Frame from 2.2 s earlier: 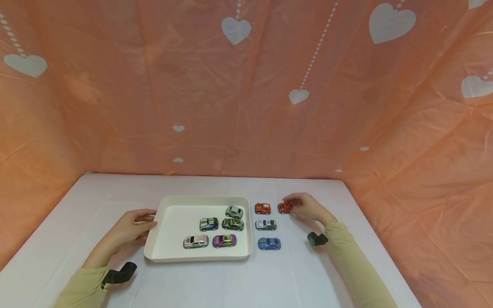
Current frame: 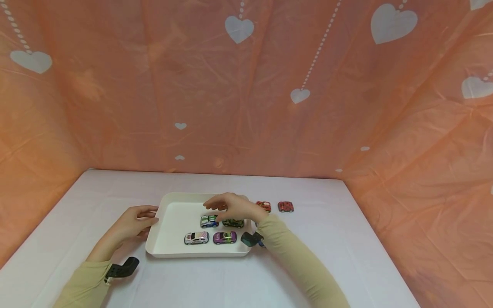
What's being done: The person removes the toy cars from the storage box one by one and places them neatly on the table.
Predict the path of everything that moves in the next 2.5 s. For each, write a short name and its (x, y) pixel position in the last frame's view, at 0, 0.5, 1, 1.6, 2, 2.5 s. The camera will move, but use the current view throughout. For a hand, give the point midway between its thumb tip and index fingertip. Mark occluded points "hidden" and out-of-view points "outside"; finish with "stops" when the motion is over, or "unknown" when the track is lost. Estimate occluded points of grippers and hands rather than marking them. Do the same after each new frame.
blue, green and white striped toy car: (210, 222) (210, 222) (209, 222) (209, 221) (210, 221) (217, 214)

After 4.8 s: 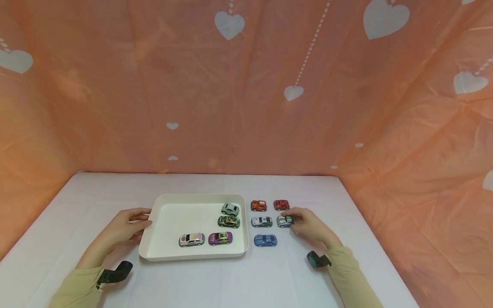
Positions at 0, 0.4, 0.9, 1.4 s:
right hand: (285, 222) (284, 222) (281, 214) (255, 209)

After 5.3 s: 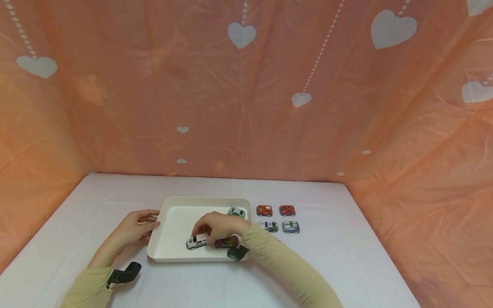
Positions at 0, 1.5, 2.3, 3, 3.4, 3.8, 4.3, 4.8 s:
white and pink toy car: (198, 241) (263, 224) (292, 240) (297, 245) stops
right hand: (198, 240) (262, 225) (292, 241) (298, 245) (299, 246) (299, 245) (297, 237) (278, 224)

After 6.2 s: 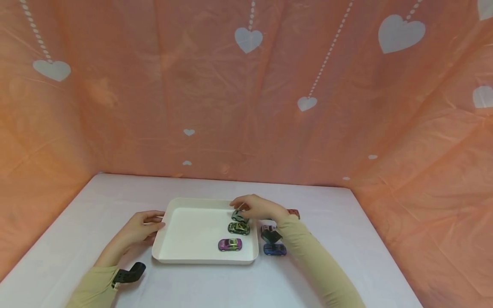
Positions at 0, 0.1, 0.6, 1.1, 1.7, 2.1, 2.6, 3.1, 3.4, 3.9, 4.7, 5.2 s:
pale mint toy car: (240, 216) (239, 216) (229, 214) (228, 214) (227, 216) (227, 216) (227, 216) (236, 209) (253, 206) (284, 206) (312, 213) (312, 215)
right hand: (232, 211) (231, 211) (224, 209) (222, 212) (224, 214) (224, 215) (224, 217) (234, 209) (250, 208) (280, 207) (309, 213) (312, 215)

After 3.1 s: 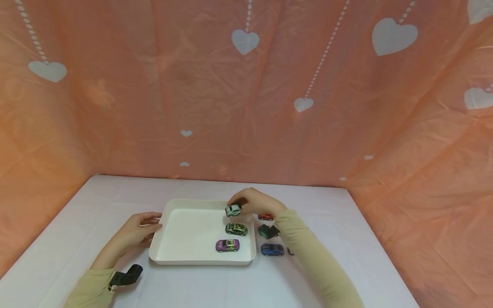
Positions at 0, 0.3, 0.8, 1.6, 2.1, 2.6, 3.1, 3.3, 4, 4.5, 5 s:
pale mint toy car: (233, 210) (251, 207) (281, 207) (309, 213) (309, 216) stops
right hand: (231, 210) (247, 209) (277, 208) (306, 214) (309, 215) (309, 216) (302, 209) (294, 207) (255, 210) (237, 218) (231, 227)

